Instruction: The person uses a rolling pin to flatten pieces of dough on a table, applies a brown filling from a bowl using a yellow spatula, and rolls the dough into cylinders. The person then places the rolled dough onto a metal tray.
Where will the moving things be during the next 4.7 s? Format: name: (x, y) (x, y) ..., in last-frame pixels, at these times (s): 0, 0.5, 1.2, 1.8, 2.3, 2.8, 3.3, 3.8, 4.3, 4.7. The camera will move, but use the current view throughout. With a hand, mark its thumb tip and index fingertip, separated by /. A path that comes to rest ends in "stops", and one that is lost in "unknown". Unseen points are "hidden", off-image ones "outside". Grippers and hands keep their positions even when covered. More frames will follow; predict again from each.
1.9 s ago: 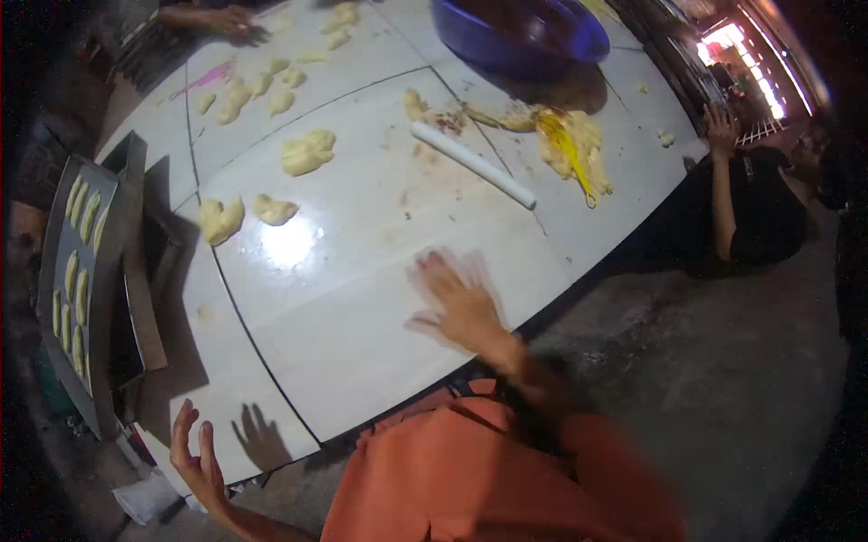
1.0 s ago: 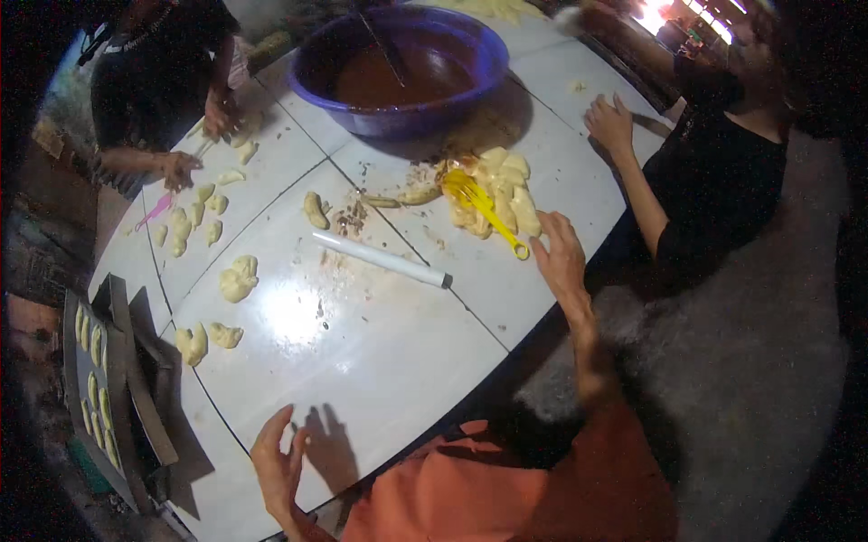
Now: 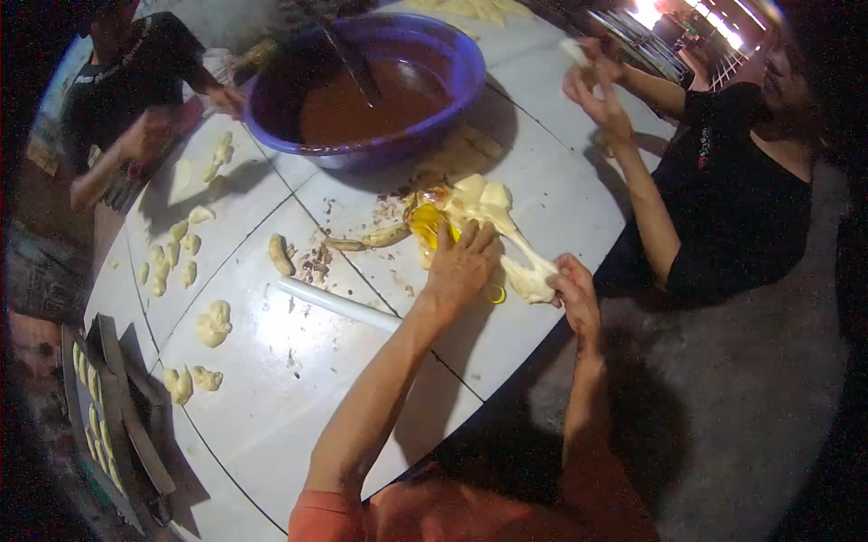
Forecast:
white rolling pin: (346, 308) (346, 308) (346, 308) (346, 308) (346, 308) (346, 308) (346, 308) (346, 308) (346, 308) (360, 282)
piece of pale dough: (530, 278) (595, 329) (289, 430) (267, 437) (259, 439) (252, 440) (268, 456) (274, 469) (289, 457) (281, 457)
piece of pale dough: hidden hidden hidden hidden (295, 423) (331, 408) (341, 393) stops
left hand: (486, 261)/(494, 238) (482, 263)/(497, 235) (271, 425)/(271, 411) (282, 441)/(264, 416) (287, 432)/(278, 412) (282, 438)/(242, 411) (280, 451)/(275, 437) (307, 479)/(281, 461) (336, 478)/(299, 451) (352, 480)/(312, 454)
right hand: (547, 274)/(547, 270) (576, 329)/(589, 324) (316, 411)/(318, 401) (295, 427)/(286, 411) (289, 428)/(286, 415) (353, 397)/(356, 394) (276, 452)/(269, 432) (306, 476)/(281, 439) (334, 488)/(307, 452) (380, 312)/(373, 291)

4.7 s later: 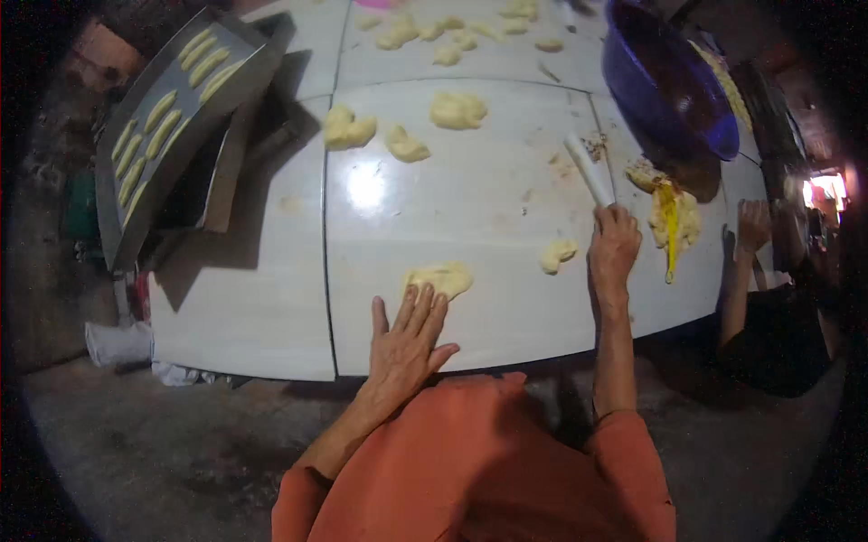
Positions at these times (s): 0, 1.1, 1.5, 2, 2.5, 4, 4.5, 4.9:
white rolling pin: (599, 190) (437, 257) (436, 244) (450, 312) (435, 290) (579, 215) stops
piece of pale dough: (557, 255) (557, 255) (557, 255) (557, 255) (557, 255) (535, 261) (527, 267) (527, 264)
left hand: (455, 344)/(440, 294) (397, 229)/(382, 196) (413, 221)/(391, 171) (429, 321)/(412, 279) (412, 288)/(387, 251) (517, 260)/(503, 259) (525, 302)/(505, 258) (533, 301)/(519, 251)
right hand: (593, 221)/(599, 204) (458, 224)/(470, 185) (464, 263)/(461, 226) (469, 325)/(457, 293) (454, 278)/(448, 239) (529, 256)/(523, 234) (523, 313)/(530, 255) (522, 289)/(523, 246)

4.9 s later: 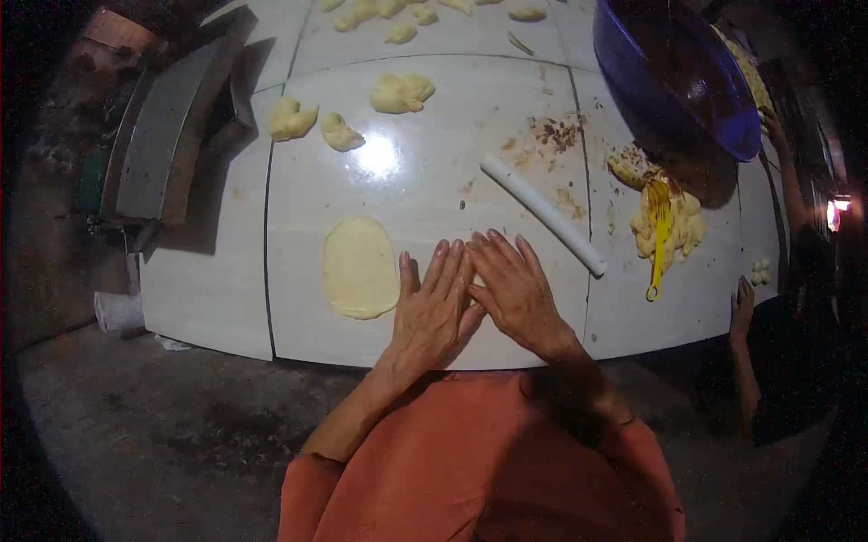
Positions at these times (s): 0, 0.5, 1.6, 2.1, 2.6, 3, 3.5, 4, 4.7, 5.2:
white rolling pin: (545, 213) (545, 213) (470, 270) (470, 196) (483, 281) (483, 314) (493, 215) (559, 179) (569, 191) (569, 191)
left hand: (480, 304)/(466, 249) (478, 332)/(462, 272) (449, 279)/(423, 237) (442, 150)/(417, 109) (467, 278)/(456, 232) (455, 323)/(441, 280) (455, 176)/(441, 141) (479, 241)/(472, 191) (470, 358)/(447, 298) (458, 343)/(440, 290)
right hand: (467, 291)/(471, 244) (479, 329)/(473, 279) (491, 273)/(493, 234) (481, 189)/(487, 152) (494, 296)/(492, 245) (507, 317)/(491, 292) (509, 179)/(516, 135) (513, 227)/(524, 176) (485, 345)/(487, 285) (557, 252)/(572, 218)

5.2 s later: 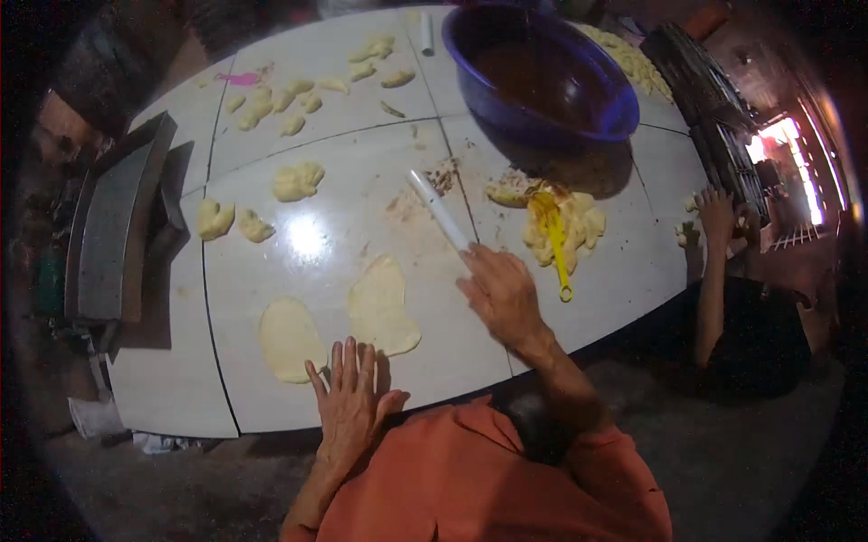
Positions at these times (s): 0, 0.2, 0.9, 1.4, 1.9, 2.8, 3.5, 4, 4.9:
banana piece with peel: (507, 196) (509, 197) (425, 250) (418, 260) (418, 259) (479, 204) (473, 197) stops
strip of banana peel: hidden hidden hidden hidden (476, 223) (505, 226) (498, 223) (467, 242) (484, 241)
left hand: (397, 391)/(367, 347) (398, 371)/(384, 324) (432, 254)/(430, 249) (412, 258)/(409, 244) (424, 251)/(424, 240) (489, 228)/(483, 215) (373, 246)/(373, 242) (291, 491)/(283, 493) (311, 459)/(300, 462)
right hand: (460, 286)/(466, 252) (517, 208)/(520, 188) (440, 266)/(431, 254) (433, 256)/(425, 254) (474, 231)/(466, 233) (508, 231)/(496, 240) (505, 233)/(494, 238) (464, 248)/(477, 223) (566, 256)/(575, 239)

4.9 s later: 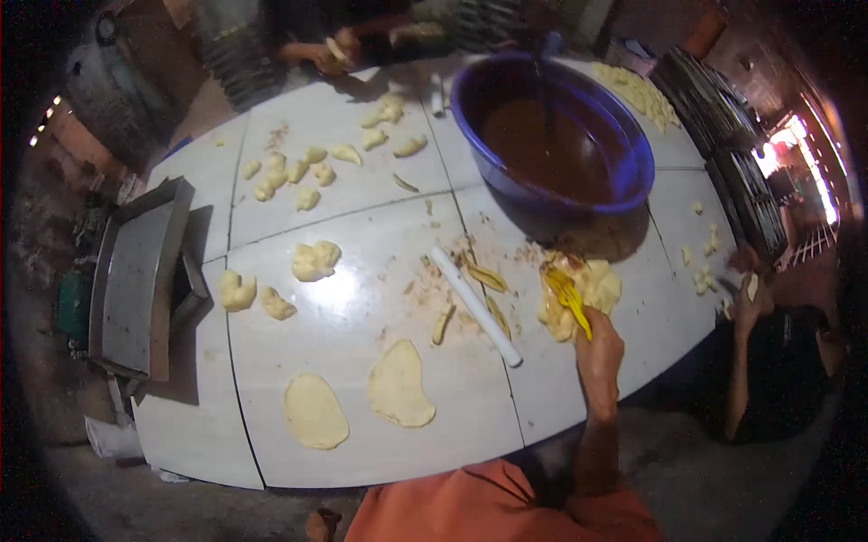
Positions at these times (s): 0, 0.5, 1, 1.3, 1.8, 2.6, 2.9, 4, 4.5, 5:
yellow spatula: (571, 301) (563, 149) (534, 184) (549, 180) (553, 181) (406, 394) (415, 409) (557, 175) (541, 177) (563, 178)
left hand: (332, 502)/(320, 504) (272, 458)/(258, 460) (265, 434)/(255, 440) (261, 437)/(254, 443) (259, 471)/(259, 472) (267, 481)/(276, 477) (321, 475)/(295, 466) (412, 456)/(393, 432) stops
right hand: (579, 324)/(588, 307) (582, 168)/(581, 159) (536, 189)/(529, 181) (551, 186)/(545, 188) (557, 185)/(549, 187) (448, 387)/(444, 374) (468, 397)/(462, 385) (570, 187)/(570, 177) (555, 178)/(551, 171) (568, 178)/(565, 183)

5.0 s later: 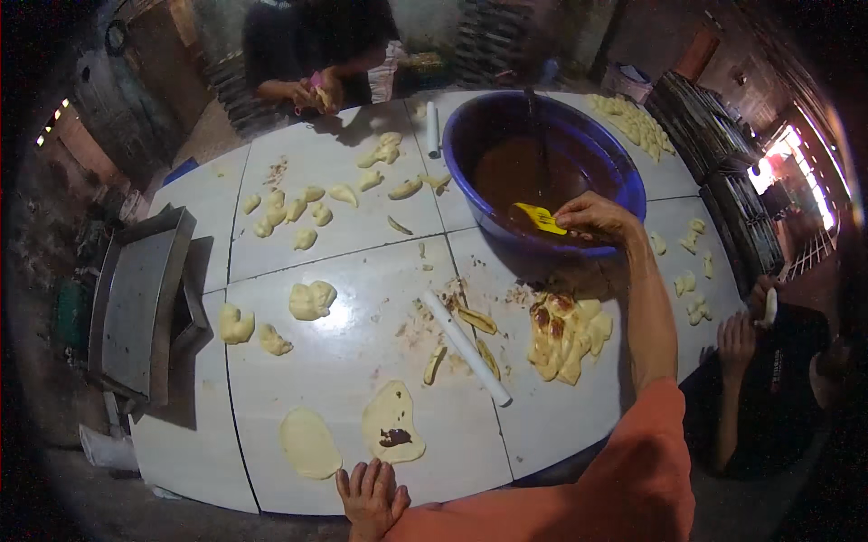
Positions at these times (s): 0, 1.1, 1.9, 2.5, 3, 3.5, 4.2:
yellow spatula: (549, 221) (434, 417) (546, 214) (544, 225) (527, 226) (343, 443) (355, 449)
left hand: (401, 487)/(385, 466) (414, 482)/(398, 457) (407, 487)/(395, 463) (406, 486)/(394, 462) (408, 485)/(397, 467) (357, 491)/(344, 478) (361, 471)/(321, 440)
right hand: (556, 218)/(554, 222) (450, 415)/(452, 404) (555, 215)/(555, 203) (550, 220)/(546, 223) (537, 226)/(533, 225) (362, 442)/(360, 430) (370, 457)/(372, 447)

